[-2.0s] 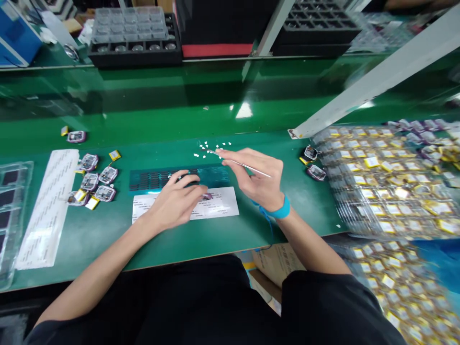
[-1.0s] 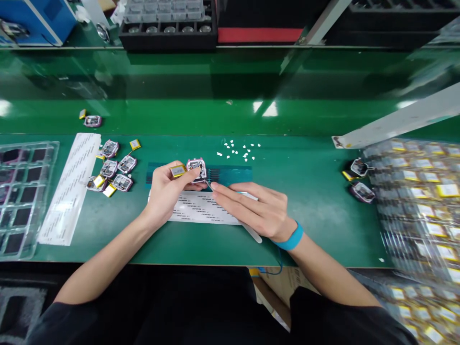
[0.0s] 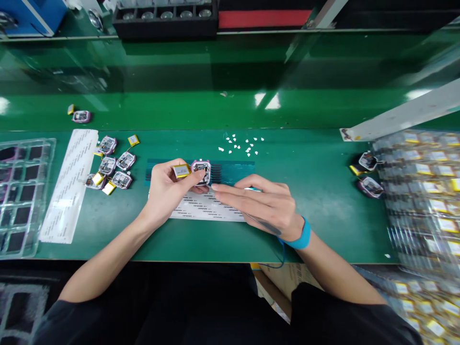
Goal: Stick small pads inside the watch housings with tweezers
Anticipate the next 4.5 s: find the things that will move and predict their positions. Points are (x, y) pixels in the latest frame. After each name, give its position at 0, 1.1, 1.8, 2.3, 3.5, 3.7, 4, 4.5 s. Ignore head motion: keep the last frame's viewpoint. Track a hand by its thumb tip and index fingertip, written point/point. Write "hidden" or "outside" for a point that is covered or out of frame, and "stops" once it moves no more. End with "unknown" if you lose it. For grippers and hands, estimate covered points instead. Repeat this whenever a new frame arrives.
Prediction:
metal tweezers: (244, 211) (242, 198) (239, 195) (240, 194) (229, 201) (230, 200) (239, 194) (240, 213)
purple watch housing with yellow battery: (201, 172) (174, 116) (141, 105) stops
purple watch housing with yellow battery: (126, 161) (126, 161) (123, 165) (143, 127) (210, 192) (209, 192) (208, 192) (211, 197)
left hand: (209, 170)/(194, 181) (164, 118)/(161, 112) (126, 166)/(120, 161) (153, 121)/(155, 129) (213, 190)/(223, 184) (214, 188)/(224, 186) (216, 186)/(221, 187) (221, 191)/(224, 198)
right hand: (232, 201)/(209, 197) (235, 190)/(219, 186) (234, 189)/(218, 187) (230, 191)/(220, 186) (231, 190)/(214, 189) (229, 192)/(215, 190) (232, 189)/(220, 189) (236, 195)/(222, 189)

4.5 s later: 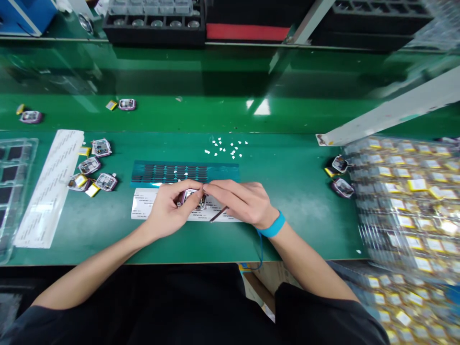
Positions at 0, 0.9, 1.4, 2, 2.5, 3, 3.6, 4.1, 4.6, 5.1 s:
metal tweezers: (220, 213) (206, 209) (216, 188) (295, 199) (267, 215) (276, 205) (257, 200) (255, 202) (257, 215) (227, 168)
purple watch housing with yellow battery: (192, 197) (194, 196) (192, 203) (211, 209) (213, 207) (216, 209) (215, 200) (215, 199) (214, 201) (191, 178)
left hand: (203, 191)/(206, 198) (197, 192)/(200, 190) (200, 200)/(198, 198) (217, 209)/(218, 211) (217, 206)/(217, 209) (217, 216)/(223, 198) (220, 209)/(213, 191) (219, 208)/(212, 192) (216, 200)/(209, 193) (188, 173)/(191, 176)
right hand: (217, 195)/(204, 190) (215, 192)/(207, 191) (199, 197)/(204, 200) (286, 186)/(261, 205) (258, 210)/(246, 222) (265, 200)/(247, 204) (243, 192)/(228, 198) (241, 195)/(227, 197) (247, 205)/(231, 202) (218, 165)/(208, 169)

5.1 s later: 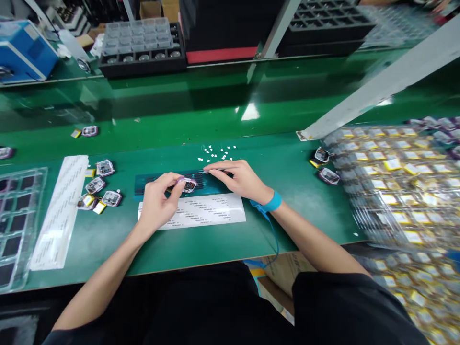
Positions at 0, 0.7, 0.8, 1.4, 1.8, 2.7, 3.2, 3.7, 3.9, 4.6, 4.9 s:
metal tweezers: (219, 172) (231, 165) (235, 166) (226, 199) (218, 206) (216, 209) (219, 196) (224, 202) (227, 201) (220, 206) (219, 212)
purple watch housing with yellow battery: (187, 184) (194, 188) (197, 189) (184, 176) (175, 176) (180, 177) (171, 169) (137, 133) stops
purple watch housing with yellow battery: (105, 168) (105, 168) (105, 168) (105, 168) (105, 168) (105, 168) (105, 168) (102, 170) (101, 170) (199, 190) (198, 195)
left hand: (184, 181)/(188, 183) (193, 188)/(199, 191) (196, 191)/(203, 192) (185, 175)/(187, 182) (183, 176)/(171, 185) (190, 179)/(182, 183) (180, 172)/(168, 165) (109, 157)/(106, 154) (111, 166)/(104, 163) (206, 192)/(205, 184) (201, 196)/(205, 188)
right hand: (210, 170)/(203, 175) (221, 167)/(208, 164) (225, 165)/(212, 160) (219, 195)/(202, 193) (212, 200)/(193, 203) (209, 202)/(193, 195) (215, 195)/(203, 185) (215, 193)/(201, 188) (216, 195)/(203, 190) (209, 192)/(208, 188) (212, 193)/(205, 193)

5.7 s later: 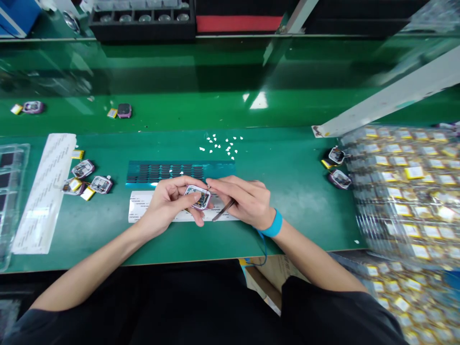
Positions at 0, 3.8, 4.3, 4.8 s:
metal tweezers: (224, 209) hidden hidden (213, 201)
purple watch housing with yellow battery: (198, 196) hidden hidden (180, 187)

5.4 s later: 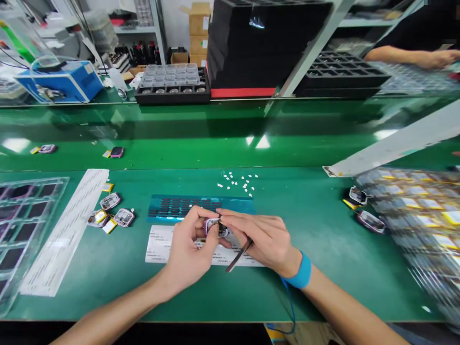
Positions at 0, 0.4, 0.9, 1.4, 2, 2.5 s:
metal tweezers: (240, 254) (233, 259) (242, 216) (299, 234) (286, 233) (274, 209)
purple watch housing with yellow battery: (215, 227) (212, 227) (218, 227) (231, 244) (233, 246) (222, 221)
left hand: (221, 223)/(217, 221) (217, 224)/(215, 224) (226, 229)/(224, 212) (235, 242)/(241, 244) (239, 244)/(245, 242) (230, 231)/(231, 210)
right hand: (233, 225)/(218, 220) (231, 228)/(215, 219) (223, 216)/(223, 226) (296, 220)/(271, 239) (283, 226)/(274, 249) (257, 204)/(243, 214)

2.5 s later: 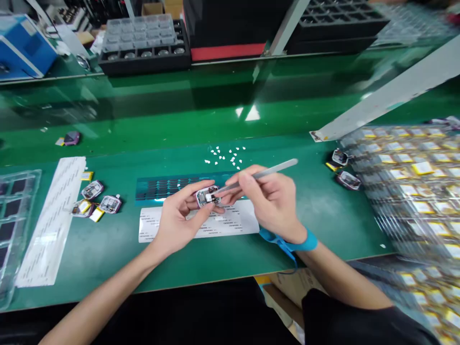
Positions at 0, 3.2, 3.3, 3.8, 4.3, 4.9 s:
metal tweezers: (256, 176) (231, 223) (235, 224) (234, 228) (234, 231) (234, 223)
purple watch housing with yellow battery: (208, 196) (176, 184) (181, 185) (186, 188) (187, 189) (188, 184)
left hand: (216, 204)/(216, 184) (185, 176)/(175, 189) (188, 181)/(178, 189) (192, 187)/(178, 196) (194, 187)/(177, 199) (197, 182)/(186, 185)
right hand: (239, 174)/(227, 186) (227, 211)/(204, 209) (228, 210)/(207, 206) (217, 216)/(200, 215) (216, 219)/(199, 218) (217, 209)/(200, 203)

